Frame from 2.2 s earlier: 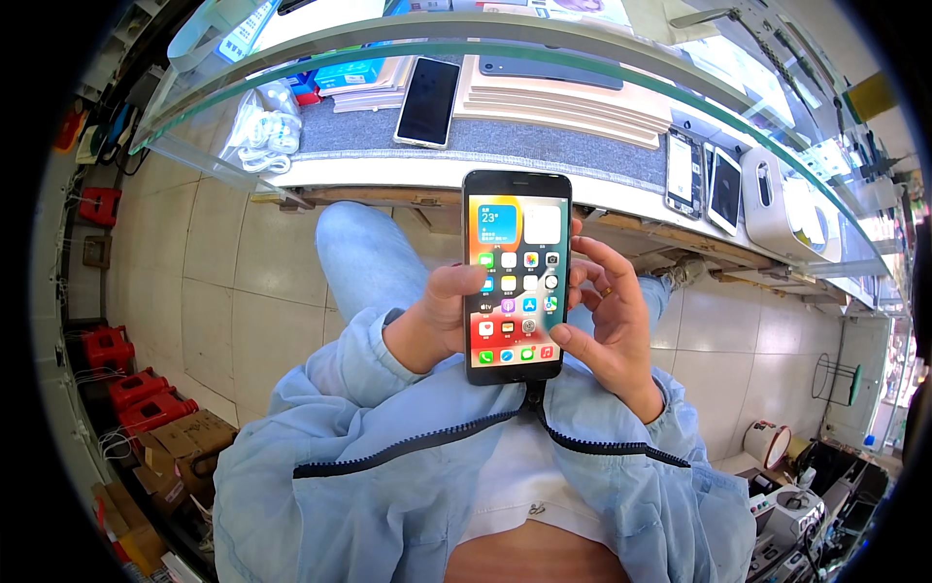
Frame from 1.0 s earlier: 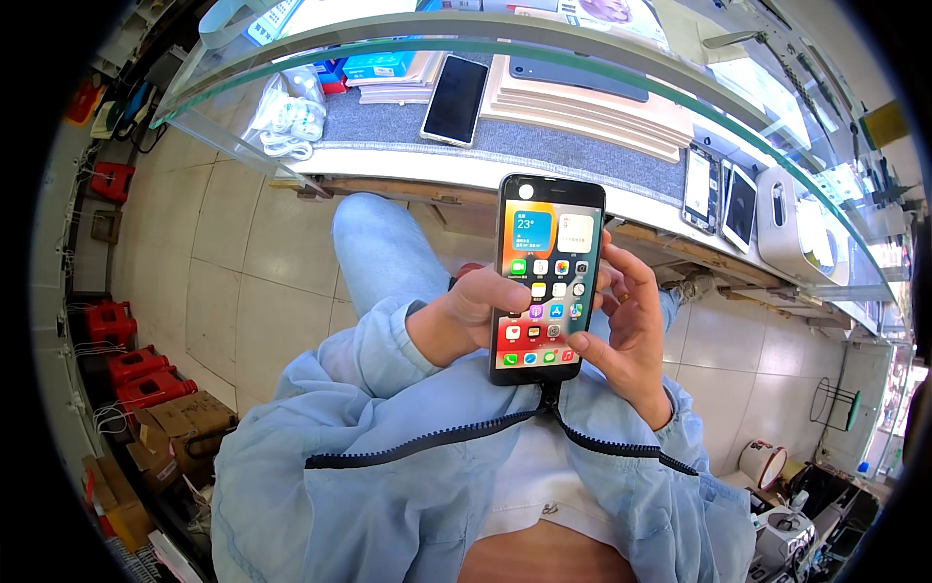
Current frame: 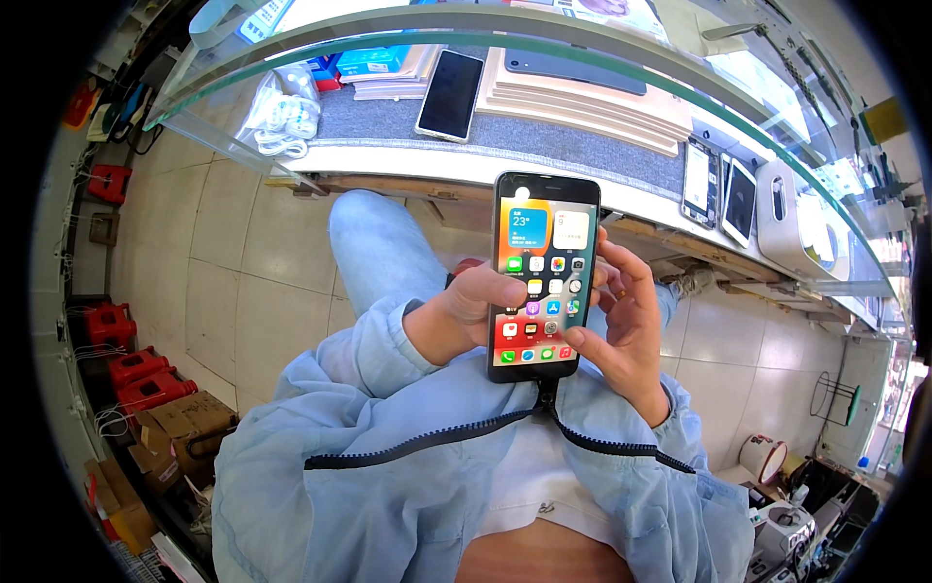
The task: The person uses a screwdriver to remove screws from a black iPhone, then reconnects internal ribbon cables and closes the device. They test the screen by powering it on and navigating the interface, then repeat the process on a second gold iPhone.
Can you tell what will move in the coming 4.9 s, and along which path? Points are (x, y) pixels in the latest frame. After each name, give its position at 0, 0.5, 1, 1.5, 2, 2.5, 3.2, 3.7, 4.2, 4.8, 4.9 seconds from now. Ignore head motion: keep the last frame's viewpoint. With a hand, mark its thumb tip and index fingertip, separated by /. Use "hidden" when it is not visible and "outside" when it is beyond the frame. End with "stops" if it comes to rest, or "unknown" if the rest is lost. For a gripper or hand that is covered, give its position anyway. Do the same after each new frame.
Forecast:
black iPhone: (542, 278) (541, 279) (541, 281) (541, 281) (551, 283) (552, 282) (546, 283) (544, 286) outside outside outside
left hand: (520, 294)/(596, 238) (518, 294)/(594, 239) (515, 300)/(595, 242) (517, 298)/(595, 239) (526, 287)/(591, 243) (526, 280)/(600, 253) (515, 264)/(598, 244) (509, 273)/(594, 248) unknown
right hand: (559, 334)/(606, 241) (558, 335)/(606, 241) (557, 335)/(606, 240) (558, 335)/(603, 241) (529, 355)/(566, 239) (571, 305)/(616, 234) (563, 309)/(611, 230) (553, 320)/(612, 231) unknown

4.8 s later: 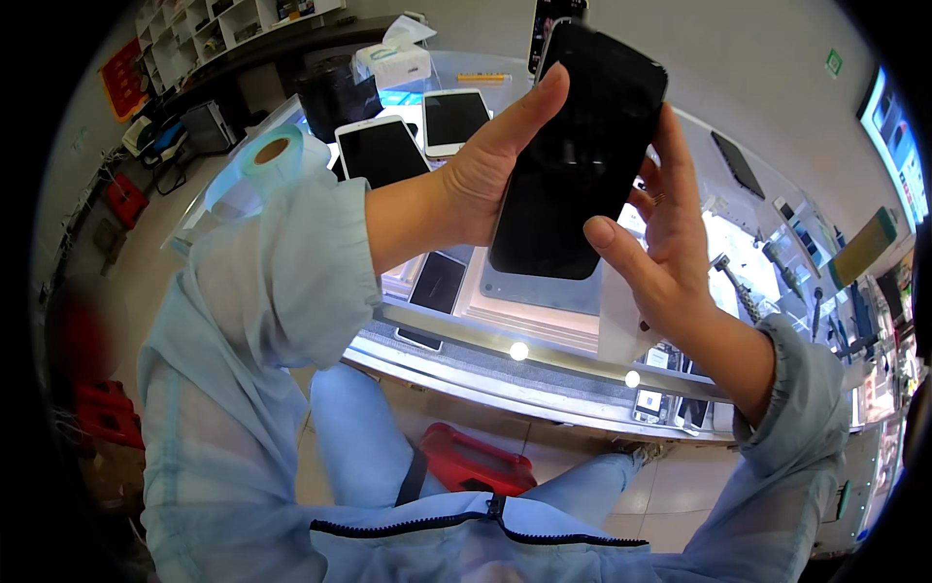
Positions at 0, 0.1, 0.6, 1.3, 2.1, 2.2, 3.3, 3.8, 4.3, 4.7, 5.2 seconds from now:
black iPhone: (577, 153) (574, 159) (564, 167) (573, 184) (588, 183) (586, 184) (585, 174) stops
left hand: (553, 58)/(634, 118) (545, 60)/(631, 122) (523, 55)/(629, 138) (515, 82)/(638, 157) (517, 76)/(652, 179) (507, 79)/(650, 179) (494, 64)/(636, 162) (499, 62)/(636, 166) (503, 65)/(638, 163) (499, 62)/(636, 162) (495, 64)/(635, 164)
right hand: (582, 228)/(661, 103) (589, 236)/(649, 112) (573, 311)/(636, 126) (573, 315)/(635, 140) (583, 327)/(659, 133) (582, 329)/(658, 134) (585, 329)/(653, 123) (591, 316)/(652, 127) stops

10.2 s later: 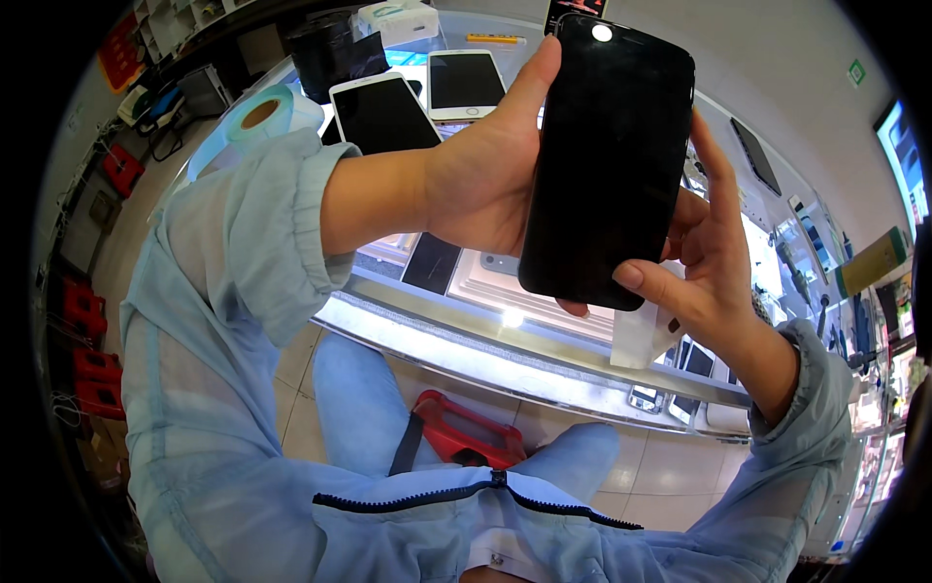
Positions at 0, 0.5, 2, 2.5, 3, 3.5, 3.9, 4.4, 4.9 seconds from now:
black iPhone: (607, 165) (607, 163) (608, 163) (612, 164) (595, 130) (593, 136) stops
left hand: (532, 32)/(656, 151) (532, 31)/(653, 146) (538, 34)/(657, 138) (546, 37)/(665, 136) (509, 25)/(639, 102) (512, 19)/(644, 105) (523, 29)/(646, 106) (522, 28)/(646, 110) (525, 12)/(659, 102)
right hand: (620, 268)/(682, 111) (621, 269)/(678, 113) (622, 268)/(680, 114) (619, 275)/(678, 118) (784, 147)/(665, 115) (780, 144)/(656, 107) (794, 148)/(636, 109) (790, 146)/(630, 110) (769, 143)/(632, 119)

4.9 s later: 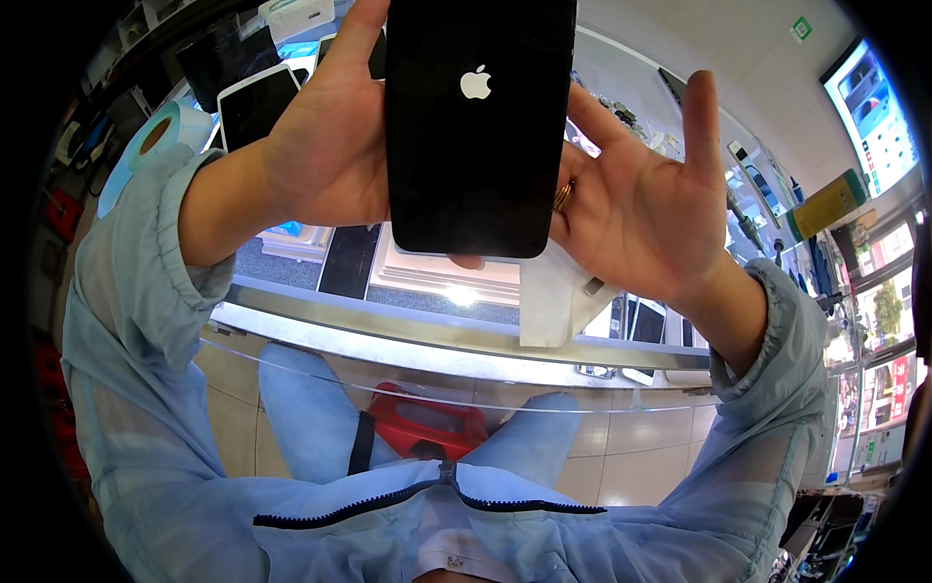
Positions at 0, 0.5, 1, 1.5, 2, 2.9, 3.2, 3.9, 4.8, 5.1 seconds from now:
black iPhone: (478, 96) (475, 98) (484, 98) (490, 109) (499, 142) (518, 131) (392, 128) (374, 433) (458, 421) (452, 428)
left hand: outside/(555, 45) outside/(552, 69) outside/(549, 61) (387, 4)/(555, 112) outside/(565, 118) outside/(586, 70) unknown
right hand: (694, 77)/(521, 67) (675, 84)/(541, 77) (675, 83)/(540, 80) (576, 208)/(541, 79) (631, 123)/(591, 62) (508, 296)/(627, 48) (558, 215)/(655, 43) (443, 455)/(473, 385) (518, 431)/(503, 383) (502, 450)/(507, 386)

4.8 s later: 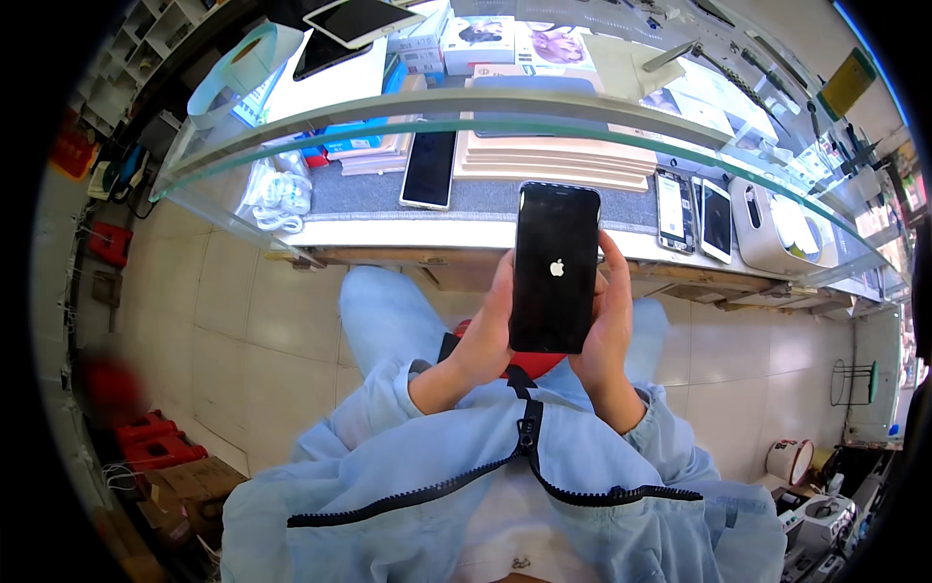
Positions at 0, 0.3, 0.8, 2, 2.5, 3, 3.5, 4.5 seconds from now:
black iPhone: (555, 270) (551, 272) (543, 273) (535, 272) (531, 276) (534, 281) stops
left hand: (493, 270)/(537, 242) (495, 276)/(535, 243) (529, 313)/(521, 249) (522, 307)/(520, 248) (524, 316)/(513, 250) (533, 335)/(518, 253) (539, 341)/(525, 257) (538, 344)/(526, 258)
right hand: (617, 272)/(593, 237) (605, 284)/(597, 234) (596, 280)/(589, 236) (577, 277)/(578, 234) (574, 280)/(575, 240) (576, 285)/(576, 246) stops

